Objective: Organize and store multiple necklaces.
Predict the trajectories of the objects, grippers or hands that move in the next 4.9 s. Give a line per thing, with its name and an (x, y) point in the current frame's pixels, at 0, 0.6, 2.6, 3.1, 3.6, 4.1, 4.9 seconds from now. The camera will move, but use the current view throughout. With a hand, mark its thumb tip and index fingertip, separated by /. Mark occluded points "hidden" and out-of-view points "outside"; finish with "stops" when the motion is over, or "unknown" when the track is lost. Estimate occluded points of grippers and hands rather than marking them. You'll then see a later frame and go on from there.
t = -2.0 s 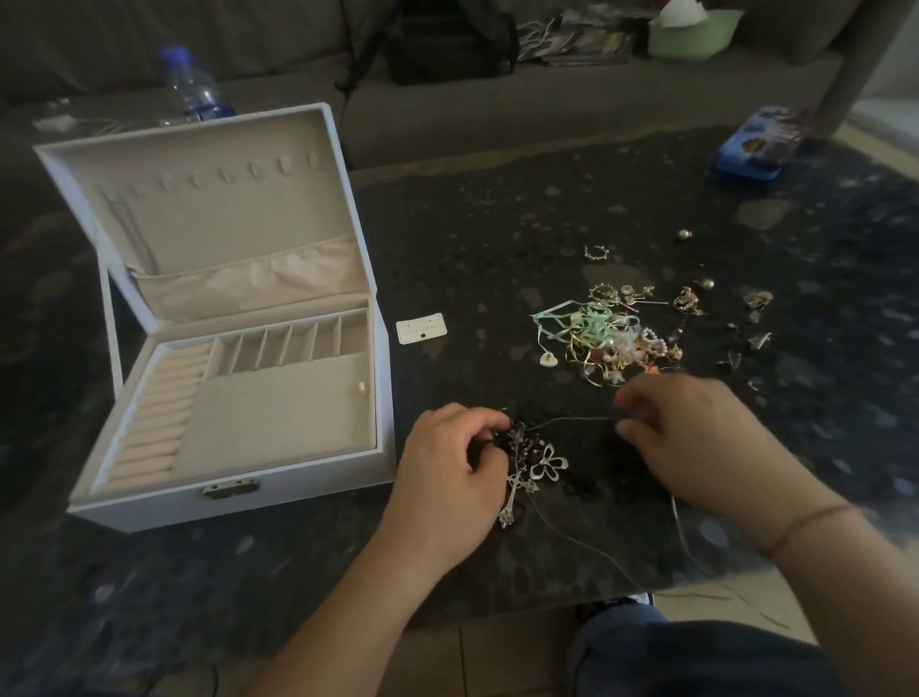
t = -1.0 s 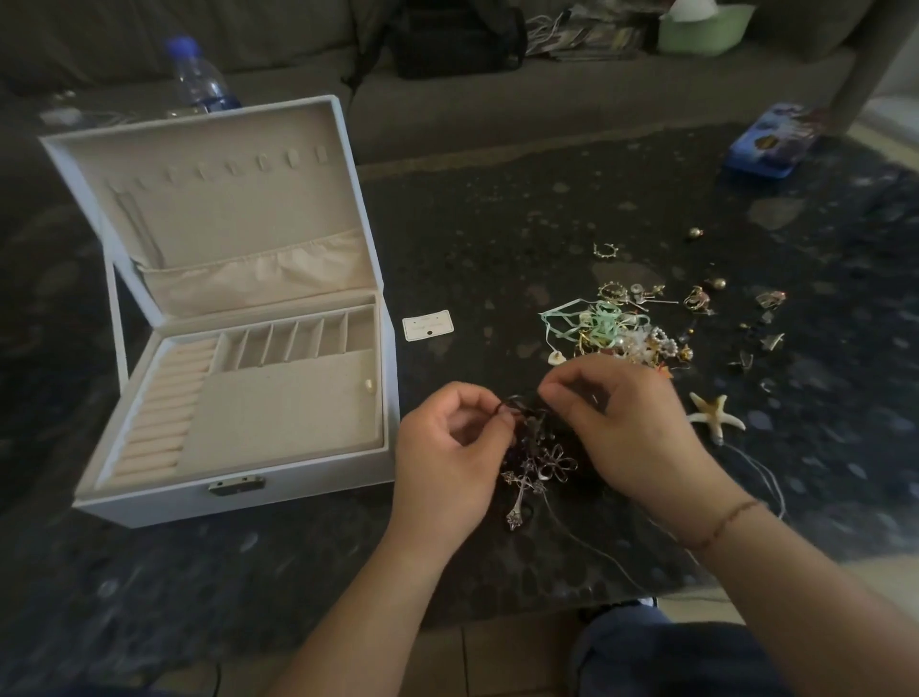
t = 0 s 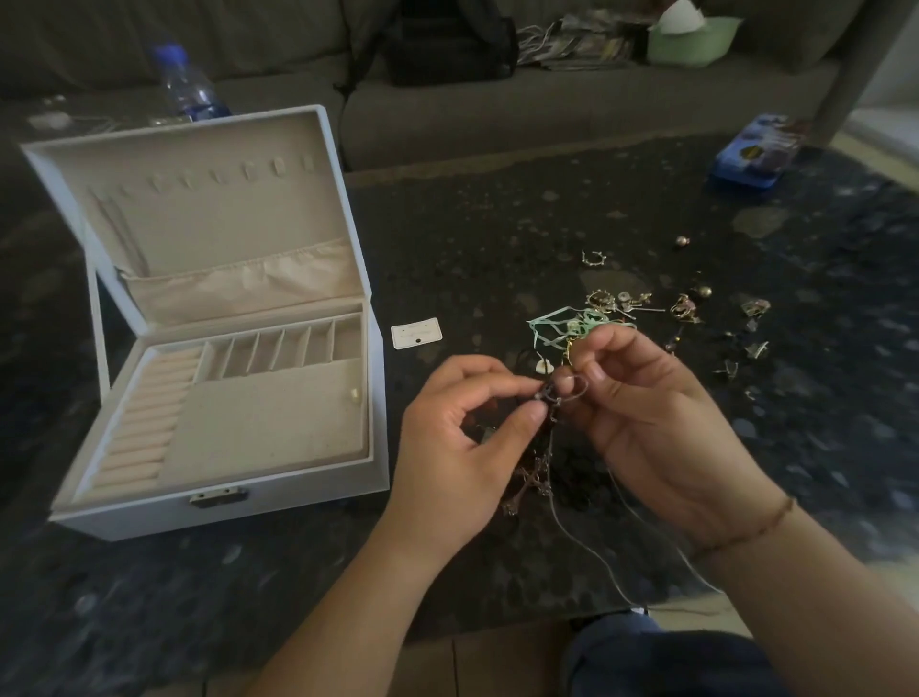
starfish pendant necklace with pale cord: (572, 391) (553, 512) hidden hidden hidden (545, 454) (689, 354)
tangled black cord necklaces with silver pendants: (537, 460) (514, 455) hidden (510, 452) (501, 457) (485, 469) (528, 483)
left hand: (541, 399)/(545, 379) (509, 373)/(523, 374) unknown
right hand: (582, 371)/(580, 345) (527, 396)/(534, 370) unknown

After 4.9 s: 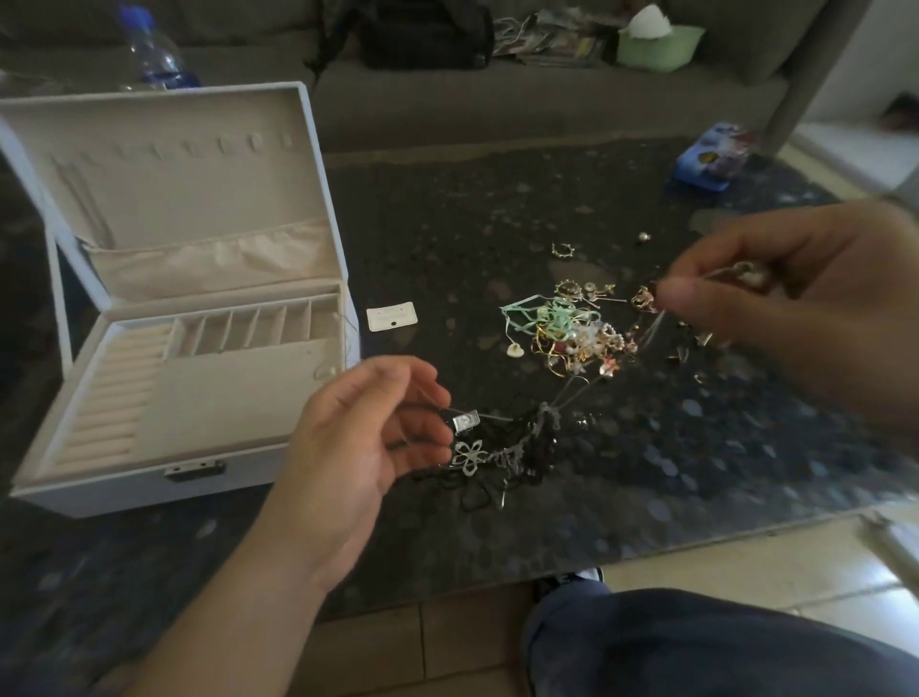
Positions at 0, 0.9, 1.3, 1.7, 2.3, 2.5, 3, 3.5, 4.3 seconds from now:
starfish pendant necklace with pale cord: (646, 333) (606, 488) (669, 436) (667, 438) (513, 503) (515, 505) (622, 461) (465, 501) (478, 466)
tangled black cord necklaces with silver pendants: (503, 448) (510, 485) (510, 485) (513, 483) (529, 493) (529, 489) (510, 469) (499, 461) (515, 481)
left hand: (409, 375)/(445, 387) (435, 426)/(465, 449) (443, 430)/(476, 453) (448, 438)/(477, 464) (448, 431)/(479, 459) (439, 423)/(469, 450) (431, 418)/(460, 446) (429, 434)/(461, 461) (484, 472)/(479, 499)
right hand: (661, 296)/(650, 294) (619, 461)/(629, 461) (556, 519)/(559, 546) (537, 511)/(535, 533) (584, 470)/(599, 511) (597, 466)/(630, 514) (501, 350)/(545, 381) (509, 462)/(530, 437) (548, 457)/(553, 493)

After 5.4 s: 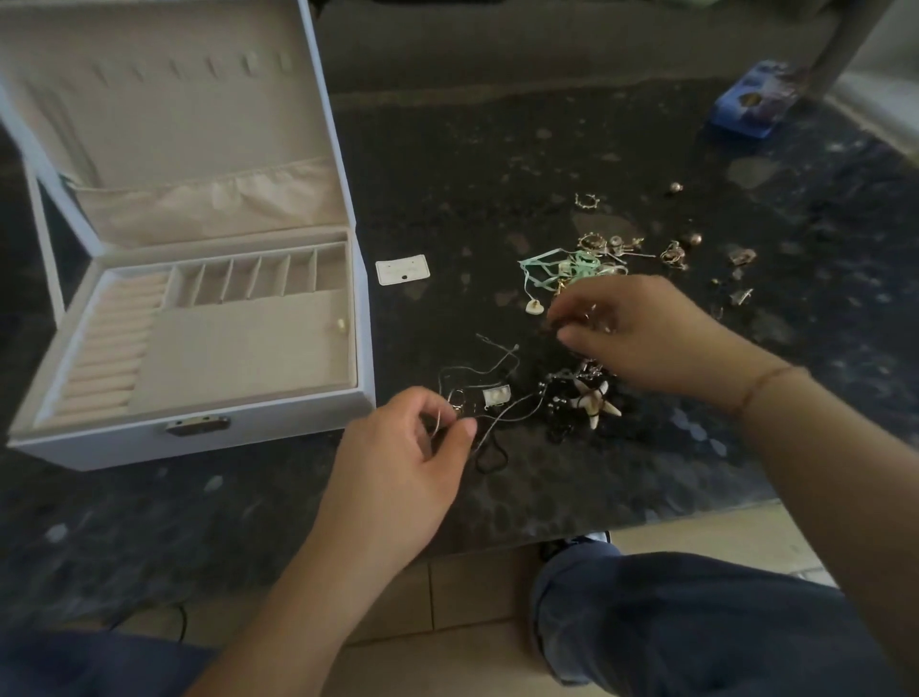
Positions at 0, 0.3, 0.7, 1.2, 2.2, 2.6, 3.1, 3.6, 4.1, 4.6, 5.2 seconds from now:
starfish pendant necklace with pale cord: (593, 402) (513, 417) (507, 343) (588, 397) (603, 419) (559, 387) (558, 390) (554, 379) (543, 368) (538, 376) (531, 361)
tangled black cord necklaces with silver pendants: (563, 391) (568, 385) (534, 400) (575, 377) (623, 378) (574, 370) (559, 375) (563, 380) (549, 388) (541, 394) (536, 395)
left hand: (475, 419)/(467, 421) (518, 464)/(480, 370) (523, 414)/(503, 401) (507, 363)/(506, 381) (569, 376)/(576, 372) (541, 349)/(565, 346) (534, 349)/(557, 360) (525, 334)/(543, 364) (521, 329)/(536, 360) (533, 340)/(543, 377) (502, 325)/(526, 365)
right hand: (561, 331)/(548, 320) (537, 389)/(530, 360) (532, 401)/(520, 381) (601, 332)/(588, 337) (708, 273)/(701, 276) (625, 314)/(617, 293) (567, 357)/(576, 363) (607, 322)/(599, 348) (568, 355)/(555, 341) (542, 363)/(545, 355) (566, 362)/(558, 375)

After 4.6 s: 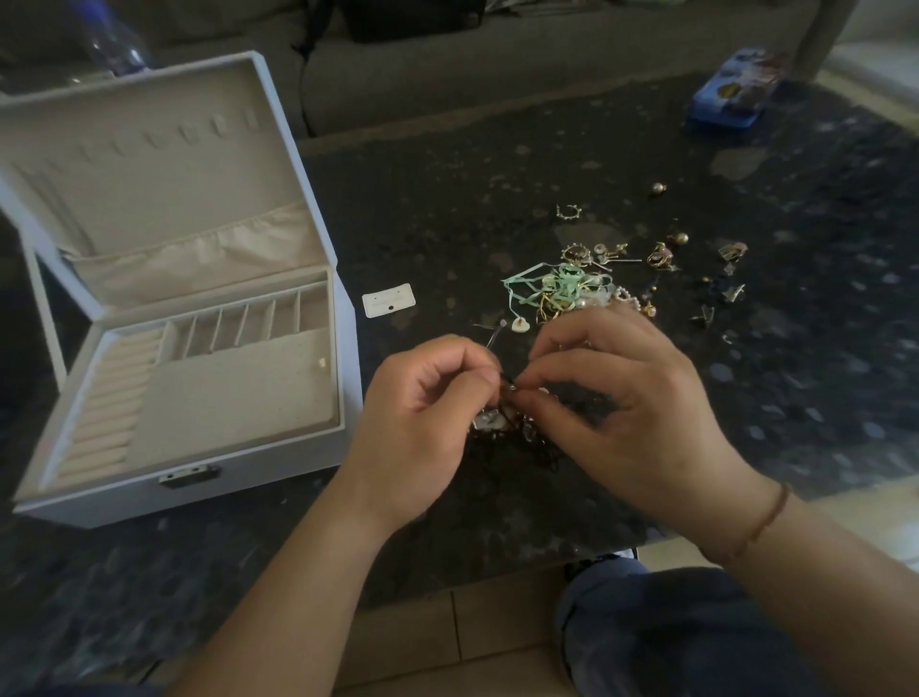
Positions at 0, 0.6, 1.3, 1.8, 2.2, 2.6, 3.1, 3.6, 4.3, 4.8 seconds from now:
starfish pendant necklace with pale cord: (508, 402) (496, 388) (492, 370) (499, 397) (507, 387) (515, 367) (515, 360) (516, 395) (518, 386) (518, 375)
tangled black cord necklaces with silver pendants: (514, 420) (509, 422) (511, 416) (515, 431) (520, 430) (518, 431) (528, 424) (538, 425) (533, 426) (531, 420)
left hand: (499, 366)/(513, 404) (467, 354)/(490, 393) (476, 344)/(479, 391) (491, 366)/(469, 413) (510, 381)/(512, 389) (504, 374)/(506, 394) (510, 371)/(470, 417) (527, 393)/(484, 426) (500, 386)/(481, 404) (494, 389)/(476, 375)
right hand: (515, 387)/(518, 378) (536, 385)/(531, 398) (532, 365)/(528, 326) (514, 382)/(515, 395) (524, 379)/(513, 355) (503, 399)/(517, 404) (527, 371)/(532, 379) (531, 374)/(536, 329) (543, 382)/(523, 360) (552, 375)/(532, 351)

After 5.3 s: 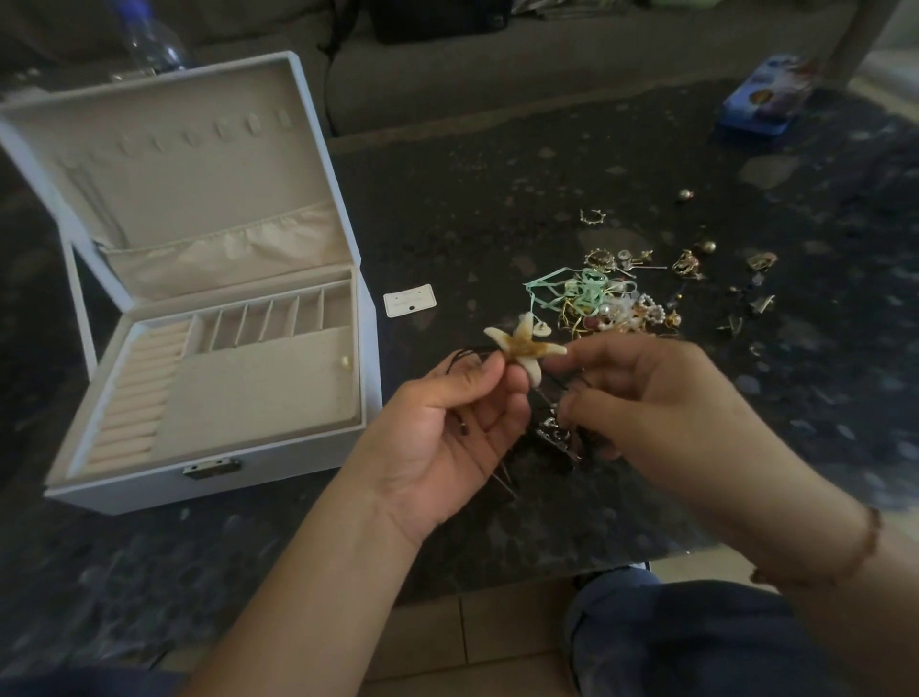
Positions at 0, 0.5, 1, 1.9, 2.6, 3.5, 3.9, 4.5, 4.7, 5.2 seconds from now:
starfish pendant necklace with pale cord: (523, 348) (559, 357) hidden hidden (425, 177) (5, 303) outside outside outside outside
left hand: (512, 370)/(518, 358) (514, 359)/(536, 350) unknown
right hand: (557, 396)/(541, 369) (559, 365)/(556, 372) unknown

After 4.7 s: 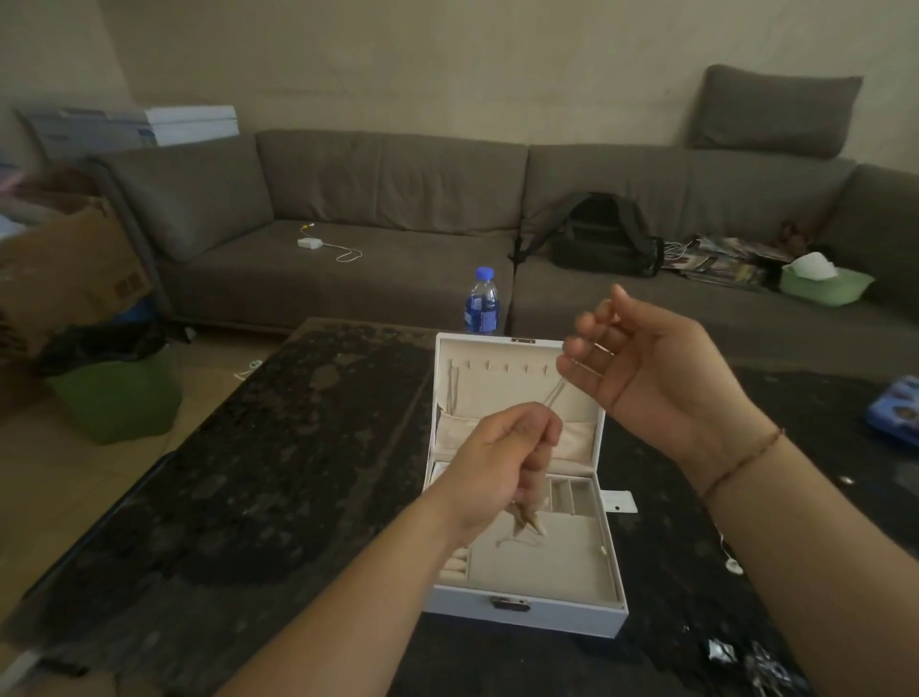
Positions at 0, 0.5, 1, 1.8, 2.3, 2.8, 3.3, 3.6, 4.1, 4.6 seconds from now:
starfish pendant necklace with pale cord: (528, 510) (474, 501) (413, 452) (540, 316) (490, 382) (488, 341) (468, 358) (470, 359) (474, 361) (472, 380)
left hand: (541, 411)/(550, 450) (498, 411)/(515, 435) (485, 368)/(494, 393) (494, 377)/(505, 395) (495, 445)/(486, 416) (468, 439)/(478, 432) (450, 390)/(457, 393) (477, 370)/(477, 366) (473, 369)/(477, 373) (477, 388)/(484, 394)
right hand: (603, 291)/(601, 314) (549, 308)/(564, 323) (470, 371)/(468, 387) (522, 318)/(495, 334) (504, 300)/(480, 315) (459, 352)/(443, 365) (460, 367)/(448, 398) (466, 385)/(451, 401) (497, 438)/(490, 437) (505, 409)/(502, 407)

